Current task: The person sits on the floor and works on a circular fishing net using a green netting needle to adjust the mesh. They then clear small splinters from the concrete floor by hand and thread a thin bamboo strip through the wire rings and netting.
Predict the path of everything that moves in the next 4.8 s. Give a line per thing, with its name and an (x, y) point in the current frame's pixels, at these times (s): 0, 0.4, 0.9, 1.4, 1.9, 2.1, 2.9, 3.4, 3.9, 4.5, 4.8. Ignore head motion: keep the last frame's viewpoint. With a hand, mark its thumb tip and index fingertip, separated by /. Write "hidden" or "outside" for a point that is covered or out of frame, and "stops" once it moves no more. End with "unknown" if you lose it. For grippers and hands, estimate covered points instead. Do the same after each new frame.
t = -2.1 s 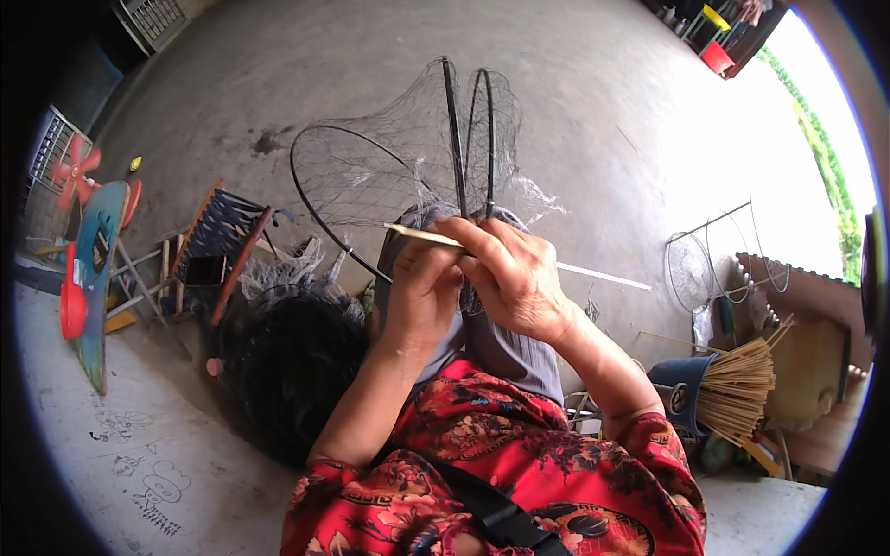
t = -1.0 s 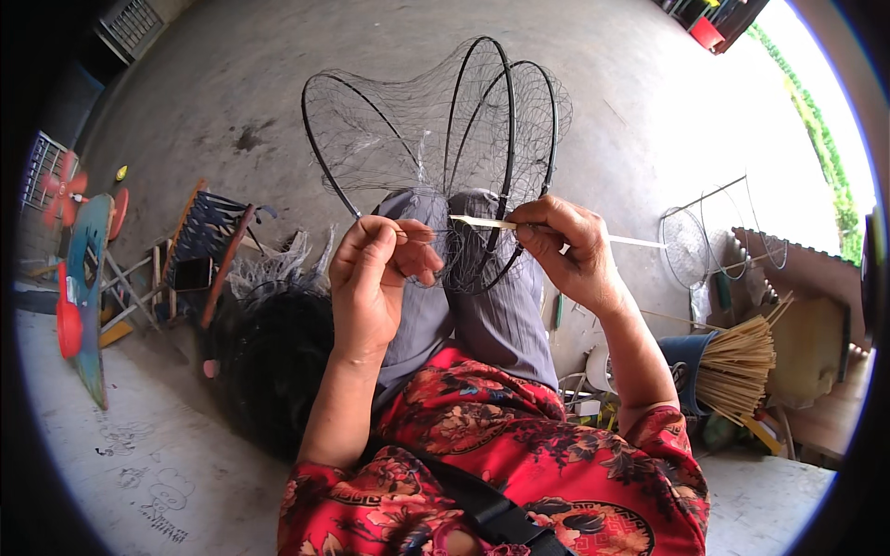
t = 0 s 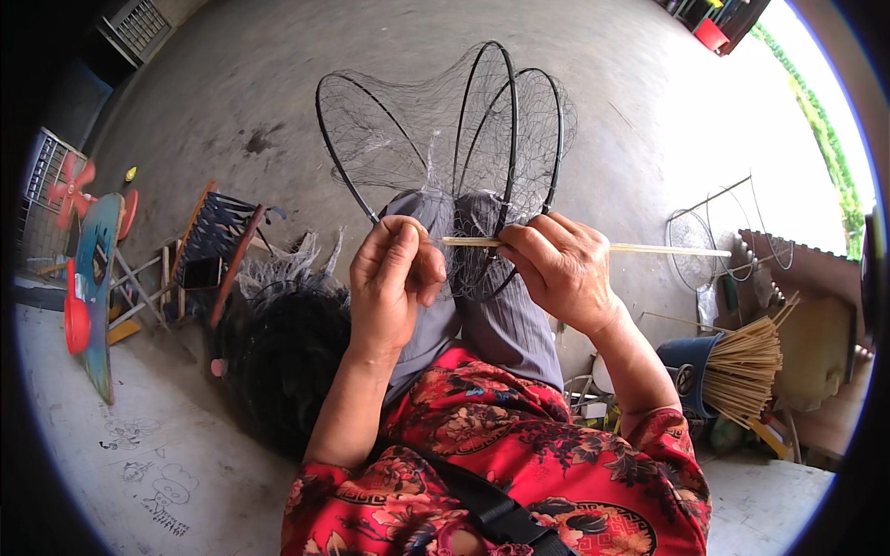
black hooped fishing net: (451, 156) (416, 157) (400, 163) (413, 159) (418, 161) (421, 163) (412, 171) (451, 158) (495, 128) (523, 86) (546, 95)
thin bamboo strip: (584, 246) (504, 261) (511, 255) (533, 253) (543, 260) (549, 262) (562, 272) (532, 236) (545, 152) (573, 110) (587, 127)
left hand: (394, 226)/(410, 239) (425, 247)/(430, 241) (341, 231)/(355, 227) (349, 226)/(368, 223) (341, 235)/(356, 230) (339, 242)/(355, 241) (344, 262)/(357, 262) (388, 257)/(387, 234) (440, 199)/(436, 188) (442, 106)/(447, 102) (480, 123)/(485, 128)
right hand: (489, 248)/(499, 237) (454, 266)/(435, 237) (456, 259)/(439, 242) (469, 251)/(452, 232) (481, 254)/(462, 236) (484, 257)/(465, 240) (483, 266)/(462, 245) (496, 234)/(473, 222) (528, 158)/(526, 150) (554, 129)/(553, 118) (567, 128)/(569, 120)

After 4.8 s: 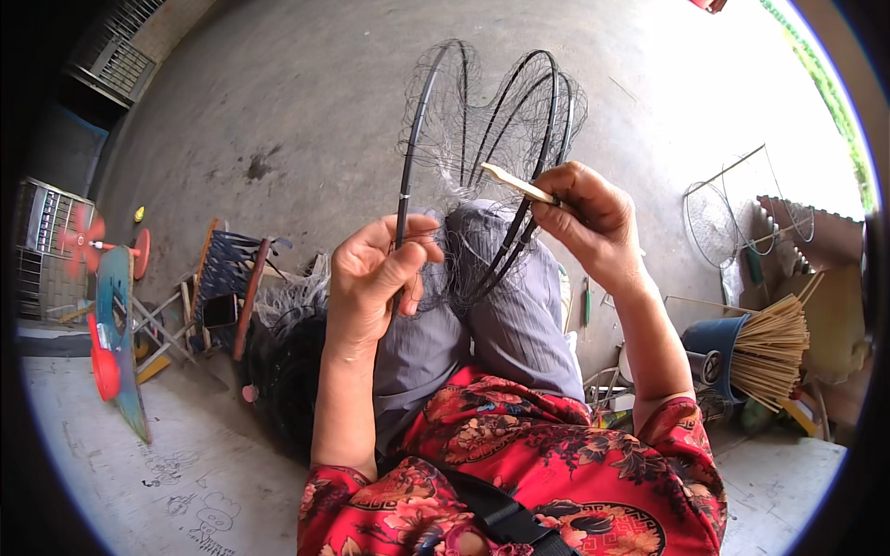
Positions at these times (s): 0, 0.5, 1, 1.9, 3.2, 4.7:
black hooped fishing net: (484, 160) (504, 183) (503, 208) (477, 253) (428, 277) (424, 265)
thin bamboo strip: (549, 200) (607, 259) (613, 291) (569, 361) (558, 385) (536, 346)
left hand: (390, 234)/(409, 223) (382, 257)/(407, 247) (386, 294)/(409, 282) (465, 369)/(443, 362) (356, 350)/(376, 342) (323, 340)/(316, 300)
right hand: (519, 207)/(521, 193) (542, 265)/(532, 242) (537, 298)/(529, 279) (501, 358)/(496, 325) (489, 377)/(445, 380) (437, 353)/(368, 336)

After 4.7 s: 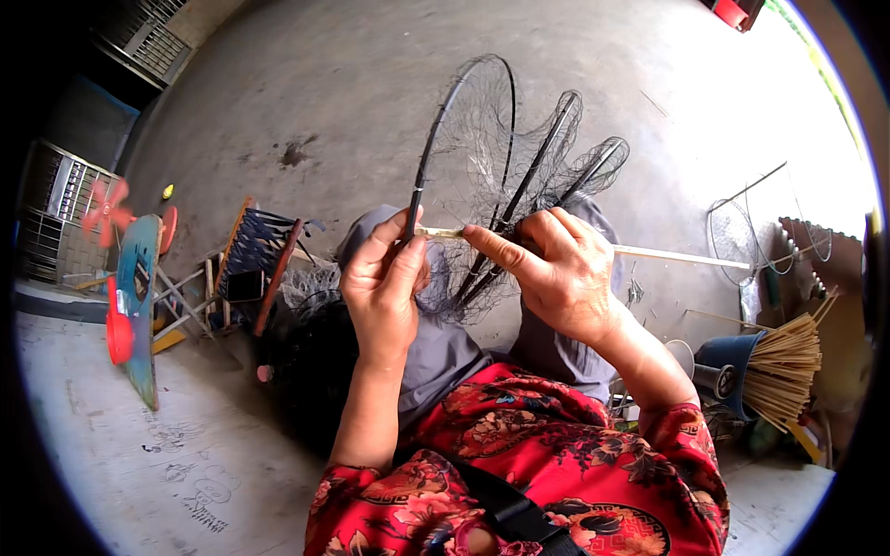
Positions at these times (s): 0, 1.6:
black hooped fishing net: (501, 181) (471, 345)
thin bamboo strip: (584, 246) (527, 364)
left hand: (406, 241)/(404, 208) (418, 321)/(415, 305)
right hand: (502, 259)/(454, 228) (474, 347)/(451, 338)

